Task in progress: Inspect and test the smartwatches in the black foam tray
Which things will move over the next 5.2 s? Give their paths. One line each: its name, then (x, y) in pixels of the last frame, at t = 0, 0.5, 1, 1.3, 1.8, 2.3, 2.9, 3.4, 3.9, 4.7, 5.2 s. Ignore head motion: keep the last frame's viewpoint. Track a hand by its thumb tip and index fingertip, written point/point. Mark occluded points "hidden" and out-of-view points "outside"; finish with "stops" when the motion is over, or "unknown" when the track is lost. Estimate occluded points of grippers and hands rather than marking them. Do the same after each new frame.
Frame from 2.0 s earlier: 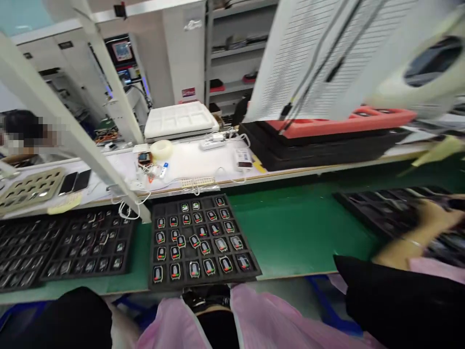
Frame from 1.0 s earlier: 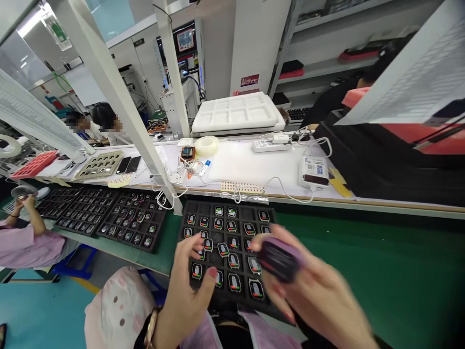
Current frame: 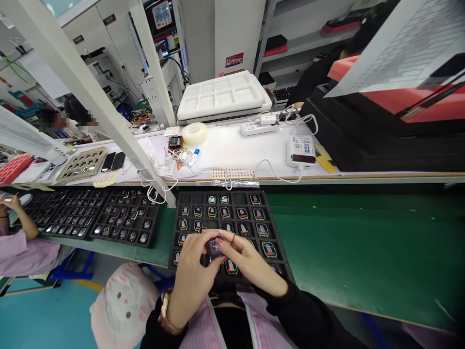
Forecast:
purple smartwatch: (215, 247) (219, 244) (218, 250) (221, 254) (228, 260) (224, 264) (184, 282) (134, 251) hidden hidden hidden
left hand: (215, 254)/(218, 234) (218, 252)/(223, 230) (213, 259)/(221, 236) (213, 264)/(223, 240) (228, 267)/(230, 243) (236, 277)/(224, 247) (190, 281)/(186, 273) (138, 246)/(141, 242) (100, 189)/(112, 192) (108, 179)/(110, 181) (109, 182)/(112, 185)
right hand: (214, 242)/(202, 233) (220, 235)/(209, 231) (221, 258)/(208, 234) (222, 264)/(209, 237) (239, 260)/(215, 240) (238, 260)/(212, 248) (238, 246)/(230, 243) (165, 247)/(170, 247) (103, 186)/(102, 185) (110, 179)/(111, 180) (113, 179)/(114, 181)

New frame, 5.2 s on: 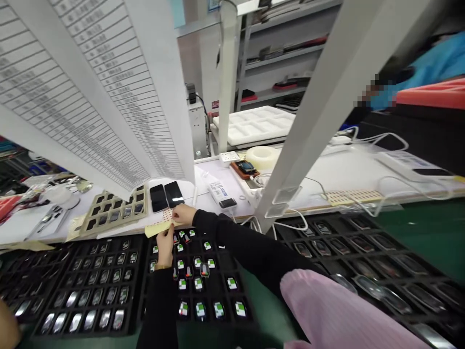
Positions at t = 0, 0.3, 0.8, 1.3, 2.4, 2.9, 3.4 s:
purple smartwatch: hidden hidden (174, 247) (174, 229) (193, 212) stops
white pen with red tip: (195, 194) (195, 194) (195, 194) (192, 202) (201, 201) (201, 202) (207, 204)
right hand: (175, 218)/(177, 221) (175, 227)/(173, 229) (186, 238)/(179, 239) (192, 198)/(190, 195) (191, 202)/(199, 206) (192, 203)/(200, 206) (193, 193)/(192, 197)

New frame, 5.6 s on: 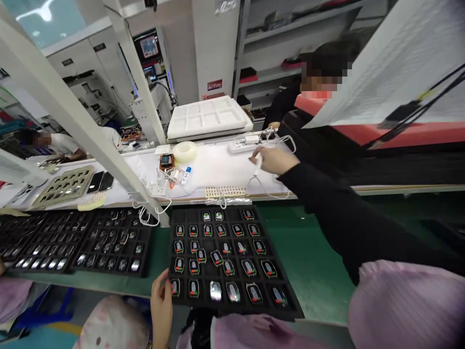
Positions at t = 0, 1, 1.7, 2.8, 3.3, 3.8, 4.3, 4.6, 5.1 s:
cream-cased smartwatch: (207, 216) (206, 213) (206, 211) (192, 258) (192, 276) (189, 273) (185, 260) (191, 257) (196, 269)
cream-cased smartwatch: (219, 216) (219, 216) (217, 215) (215, 240) (215, 240) (217, 237) (217, 240) (213, 250) (212, 261)
white pen with red tip: (258, 165) (234, 175) stops
left hand: (168, 279)/(167, 272) (205, 222)/(204, 212) (213, 216)/(208, 208) (189, 264)/(194, 256) (193, 288)/(191, 260) (197, 285)/(189, 259) (196, 271)/(187, 251) (198, 262)/(192, 247) (194, 271)/(194, 252)
right hand: (247, 159)/(249, 160) (220, 211)/(221, 213) (216, 209)/(219, 211) (197, 259)/(198, 254) (195, 269)/(194, 270) (216, 244)/(216, 231) (210, 247)/(216, 236) (211, 251)/(208, 241) (210, 262)/(205, 251)

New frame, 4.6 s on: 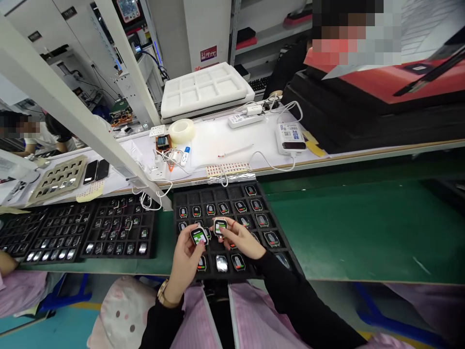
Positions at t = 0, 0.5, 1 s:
cream-cased smartwatch: (199, 236) (205, 245) (206, 247)
cream-cased smartwatch: (220, 227) (221, 237) (221, 243)
left hand: (205, 240)/(198, 227) (202, 249)/(200, 231) (204, 249)/(204, 235)
right hand: (218, 228)/(213, 220) (218, 239)/(212, 229) (216, 245)/(211, 235)

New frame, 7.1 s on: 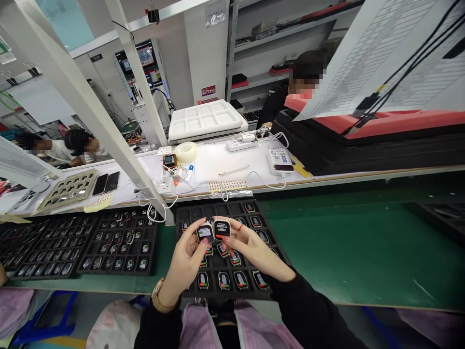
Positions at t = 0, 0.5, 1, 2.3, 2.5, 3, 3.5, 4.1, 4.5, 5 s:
cream-cased smartwatch: (206, 233) (200, 234) (186, 216) (184, 200) (183, 196) (180, 195) (182, 199) (190, 203) (202, 227) (212, 221)
cream-cased smartwatch: (222, 228) (225, 227) (215, 212) (204, 198) (208, 192) (214, 184) (217, 190) (268, 201) (296, 241) (311, 252)
left hand: (209, 239)/(205, 220) (200, 237)/(199, 220) (199, 226)/(187, 202) (192, 207)/(183, 184) (192, 204)/(183, 181) (189, 203)/(178, 179) (190, 207)/(183, 184) (198, 212)/(190, 191) (207, 236)/(204, 221) (213, 226)/(210, 215)
right hand: (222, 236)/(214, 218) (219, 229)/(214, 219) (220, 205)/(203, 199) (207, 203)/(194, 187) (215, 184)/(196, 181) (218, 177)/(202, 174) (223, 180)/(205, 177) (283, 193)/(251, 187) (309, 233)/(284, 224) (323, 244)/(298, 235)

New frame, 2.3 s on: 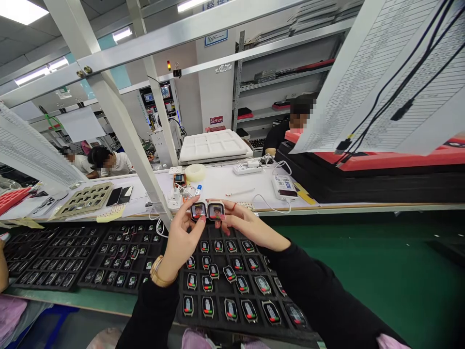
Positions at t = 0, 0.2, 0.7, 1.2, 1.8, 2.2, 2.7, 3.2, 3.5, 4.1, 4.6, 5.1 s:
cream-cased smartwatch: (198, 210) (198, 207) (196, 206) (197, 210) (201, 217) (209, 246) (219, 241) (204, 227) hidden hidden hidden hidden
cream-cased smartwatch: (216, 210) (219, 206) (224, 199) (227, 204) (269, 215) (298, 257) (315, 272) (299, 263) (274, 242) (205, 215) (200, 220) (213, 220)
left hand: (205, 217)/(198, 197) (206, 214)/(199, 195) (203, 213)/(195, 193) (204, 216)/(198, 197) (208, 224)/(201, 206) (215, 255)/(211, 240) (220, 246)/(218, 235) (207, 232)/(206, 224) (220, 233)/(214, 221) (209, 225)/(202, 201) (210, 234)/(195, 208) (215, 230)/(210, 206)
right hand: (218, 215)/(206, 201) (226, 199)/(209, 196) (228, 193)/(214, 191) (232, 196)/(217, 193) (279, 208)/(255, 203) (309, 249)/(288, 242) (326, 264)/(304, 256) (311, 256)/(290, 250) (283, 237)/(265, 233) (208, 209)/(195, 206) (211, 228)/(210, 227) (231, 211)/(229, 215)

